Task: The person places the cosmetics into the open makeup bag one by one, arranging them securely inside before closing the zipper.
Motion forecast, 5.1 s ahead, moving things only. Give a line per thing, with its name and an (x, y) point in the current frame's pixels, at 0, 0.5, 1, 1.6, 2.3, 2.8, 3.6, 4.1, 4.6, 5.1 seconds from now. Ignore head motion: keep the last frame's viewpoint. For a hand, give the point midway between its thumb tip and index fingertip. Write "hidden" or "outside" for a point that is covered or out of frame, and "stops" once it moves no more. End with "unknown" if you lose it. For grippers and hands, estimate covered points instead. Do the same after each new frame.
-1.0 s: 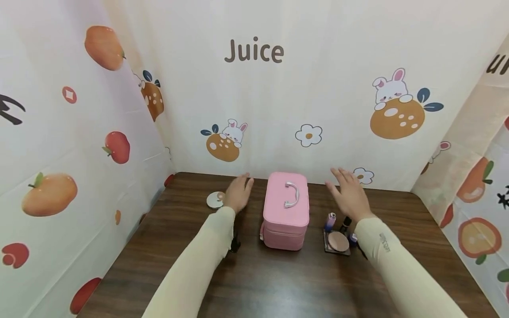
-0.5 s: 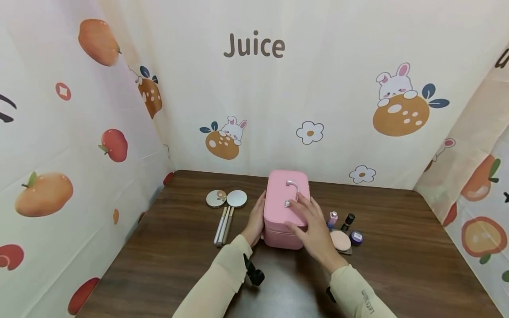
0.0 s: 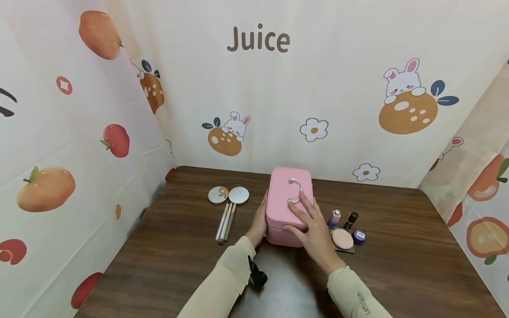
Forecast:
right hand: (288, 217) (287, 220) (288, 220) (288, 221) (291, 220) (293, 220) (298, 219) (300, 219) (304, 218) (308, 216)

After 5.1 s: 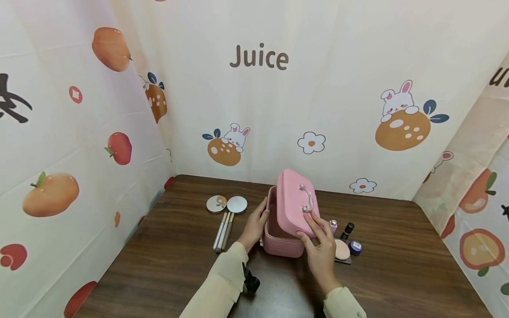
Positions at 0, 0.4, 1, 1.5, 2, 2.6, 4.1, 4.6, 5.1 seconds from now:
right hand: (303, 227) (302, 228) (303, 228) (305, 227) (308, 226) (314, 224) (323, 226) stops

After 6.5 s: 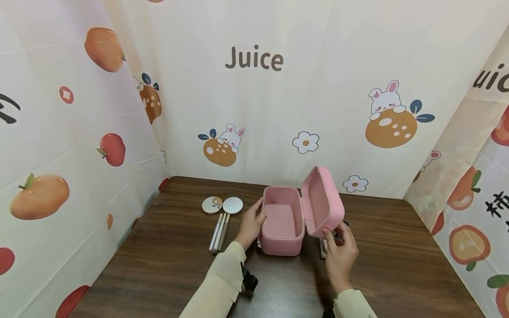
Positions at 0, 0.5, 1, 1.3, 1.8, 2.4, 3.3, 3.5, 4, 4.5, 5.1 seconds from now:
right hand: (331, 226) (335, 225) (342, 225) (342, 225) (343, 226) (344, 225) (346, 227) stops

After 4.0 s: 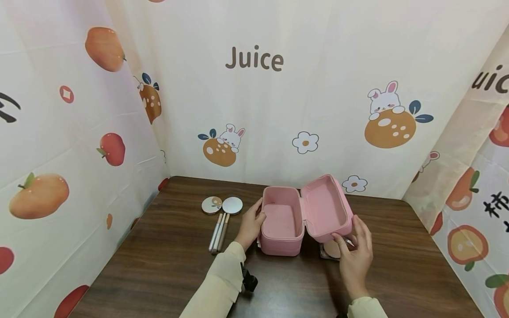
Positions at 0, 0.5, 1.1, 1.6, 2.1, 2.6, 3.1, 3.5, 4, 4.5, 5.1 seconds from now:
left hand: (263, 205) (263, 205) (263, 205) (263, 205) (263, 205) (263, 205) (264, 204) (264, 204) (261, 207) (240, 204) (229, 203)

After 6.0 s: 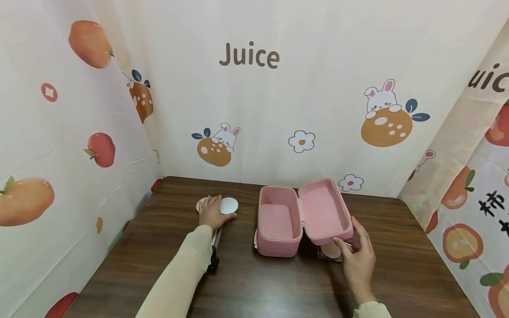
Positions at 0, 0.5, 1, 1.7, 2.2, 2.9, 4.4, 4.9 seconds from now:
round silver compact mirror: (228, 206) (229, 206) (229, 205) (229, 205) (229, 205) (234, 202) (239, 197) (243, 196)
left hand: (227, 206) (228, 206) (229, 206) (228, 206) (228, 205) (232, 202) (238, 197) (242, 196)

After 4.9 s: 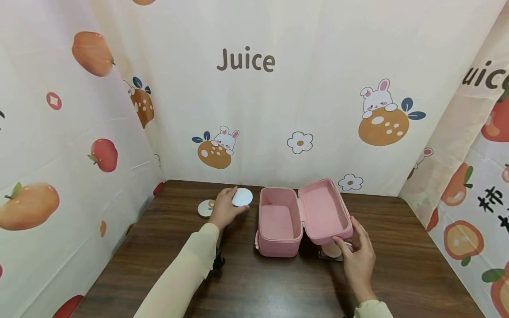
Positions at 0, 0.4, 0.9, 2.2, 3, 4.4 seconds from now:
round silver compact mirror: (243, 197) (245, 197) (246, 198) (249, 199) (253, 199) (262, 200)
left hand: (242, 197) (246, 196) (247, 198) (250, 198) (254, 199) (263, 200)

